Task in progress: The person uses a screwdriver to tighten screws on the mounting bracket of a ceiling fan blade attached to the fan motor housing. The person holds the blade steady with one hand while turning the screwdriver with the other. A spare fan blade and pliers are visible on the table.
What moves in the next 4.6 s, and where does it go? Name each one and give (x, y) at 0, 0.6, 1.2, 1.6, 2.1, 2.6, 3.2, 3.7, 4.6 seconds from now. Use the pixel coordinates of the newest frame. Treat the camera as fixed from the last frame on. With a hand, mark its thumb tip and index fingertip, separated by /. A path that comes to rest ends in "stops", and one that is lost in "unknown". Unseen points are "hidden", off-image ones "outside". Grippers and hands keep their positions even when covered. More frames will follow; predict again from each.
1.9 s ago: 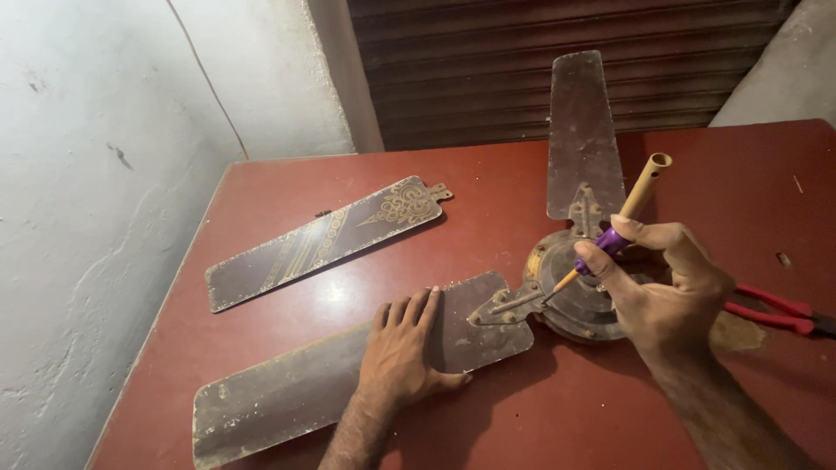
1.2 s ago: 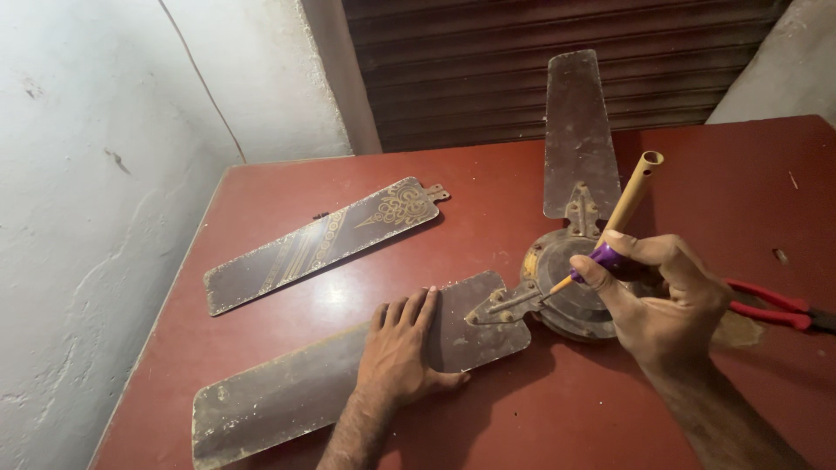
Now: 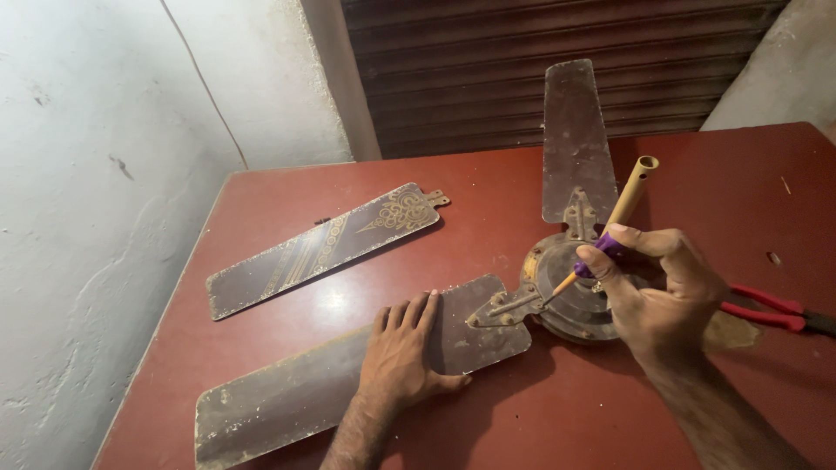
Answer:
purple-handled screwdriver: (584, 266) (577, 264) (565, 256) (563, 255) (565, 262) (566, 265) (567, 266) (567, 266) (561, 272)
right hand: (586, 251)/(612, 239) (580, 245)/(603, 233) (562, 226)/(577, 212) (564, 227)/(565, 216) (600, 199)/(584, 230) (591, 203)/(599, 243) (590, 205)/(600, 247) (591, 203)/(603, 245) (581, 216)/(599, 251)

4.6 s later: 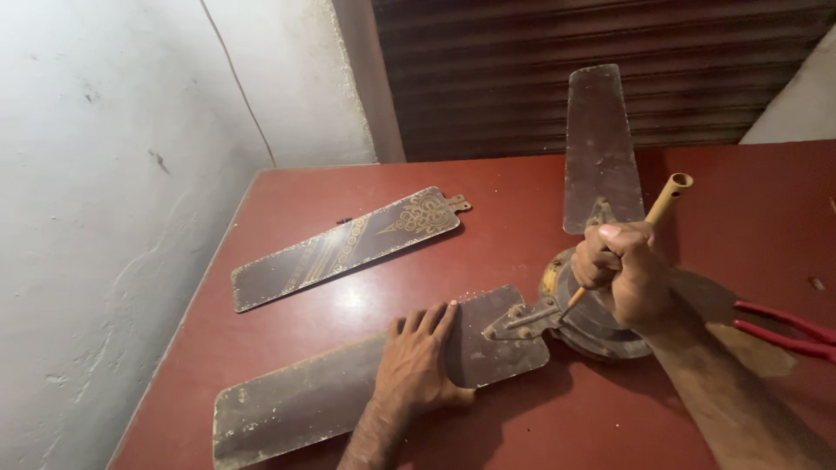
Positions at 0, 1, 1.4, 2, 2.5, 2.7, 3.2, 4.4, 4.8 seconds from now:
purple-handled screwdriver: (584, 286) (595, 275) (597, 270) (600, 269) (599, 270) (594, 272) (596, 271) (590, 270) (587, 272)
left hand: (470, 404)/(446, 301) (485, 406)/(448, 301) (483, 403)/(448, 302) outside/(592, 429) outside outside outside (477, 377)/(438, 295) (475, 405)/(441, 294)
right hand: (608, 230)/(625, 267) (631, 214)/(610, 240) (644, 210)/(608, 236) (648, 210)/(611, 234) (644, 217)/(610, 246) (635, 219)/(603, 243) (633, 216)/(605, 242) (629, 223)/(595, 234) (621, 218)/(593, 236)

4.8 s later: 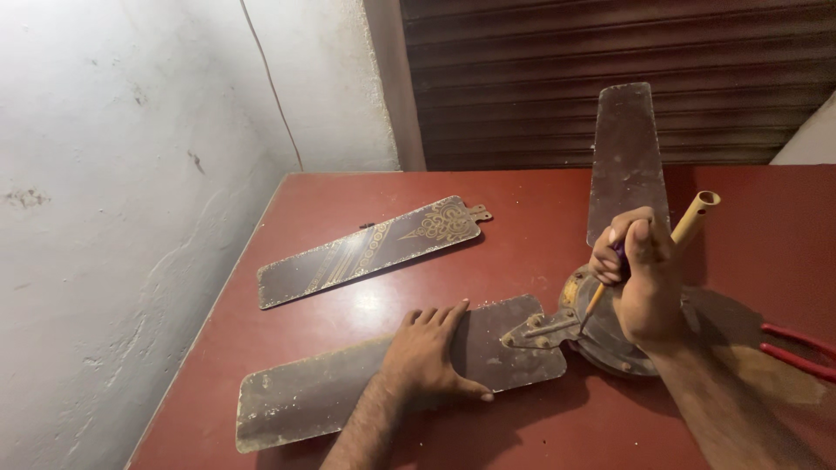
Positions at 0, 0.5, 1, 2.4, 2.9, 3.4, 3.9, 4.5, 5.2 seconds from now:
purple-handled screwdriver: (606, 279) (612, 279) (611, 277) (614, 281) (609, 277) (609, 277) (614, 284) (626, 285) (624, 277)
ceiling fan with two blades attached: (620, 317) (622, 317) (624, 317) (624, 317) (624, 317) (624, 317) (630, 325) (636, 330) (633, 320)
right hand: (642, 227)/(613, 244) (645, 226)/(628, 233) (645, 229)/(623, 242) (620, 251)/(628, 241) (598, 254)/(622, 234) (610, 247)/(626, 232) (614, 264)/(629, 241) (635, 260)/(646, 243) (635, 255)/(645, 238)

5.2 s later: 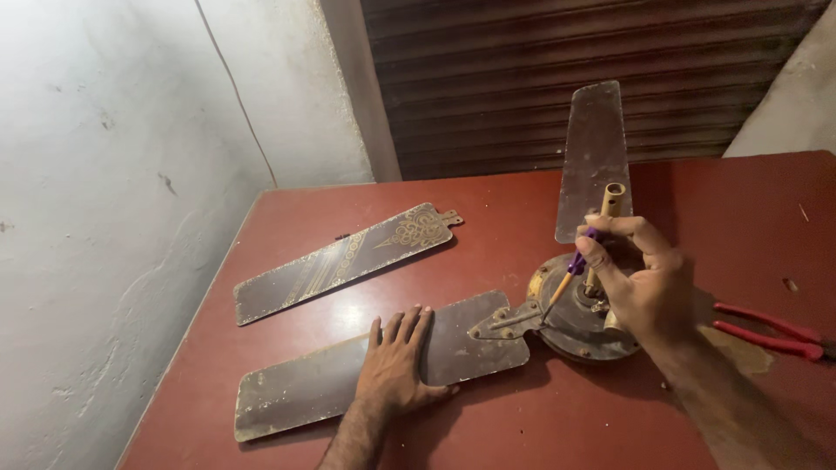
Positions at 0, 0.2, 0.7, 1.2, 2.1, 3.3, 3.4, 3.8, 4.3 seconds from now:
purple-handled screwdriver: (576, 266) (571, 268) (569, 264) (566, 264) (550, 266) (543, 270) (543, 270) (544, 268) (546, 277)
right hand: (583, 245)/(592, 229) (571, 249)/(585, 232) (574, 239)/(584, 228) (577, 237)/(584, 219) (548, 239)/(552, 228) (533, 244)/(540, 234) (534, 242)/(539, 233) (538, 239)/(540, 229) (535, 258)/(549, 242)

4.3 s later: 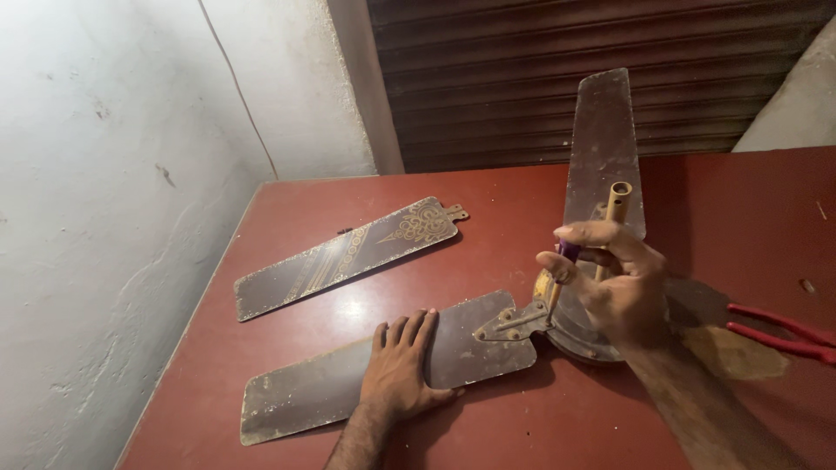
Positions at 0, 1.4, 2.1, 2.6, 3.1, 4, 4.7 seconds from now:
right hand: (548, 258)/(562, 242) (548, 258)/(556, 236) (555, 249)/(556, 227) (545, 253)/(558, 228) (550, 249)/(561, 231) (546, 255)/(558, 227) (548, 253)/(548, 226)

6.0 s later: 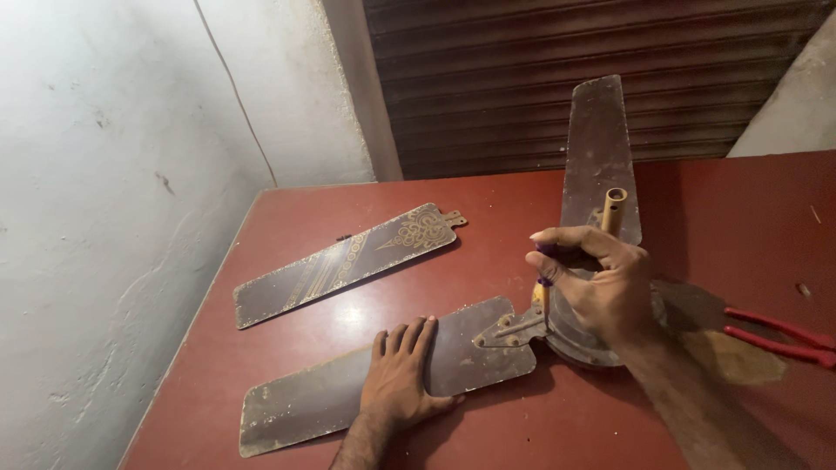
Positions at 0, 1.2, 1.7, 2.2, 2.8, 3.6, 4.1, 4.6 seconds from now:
right hand: (536, 255)/(542, 243) (549, 259)/(558, 237) (551, 254)/(565, 239) (550, 254)/(554, 238) (548, 254)/(559, 243) (562, 247)/(561, 231) (542, 253)/(551, 239) (555, 247)/(549, 234)

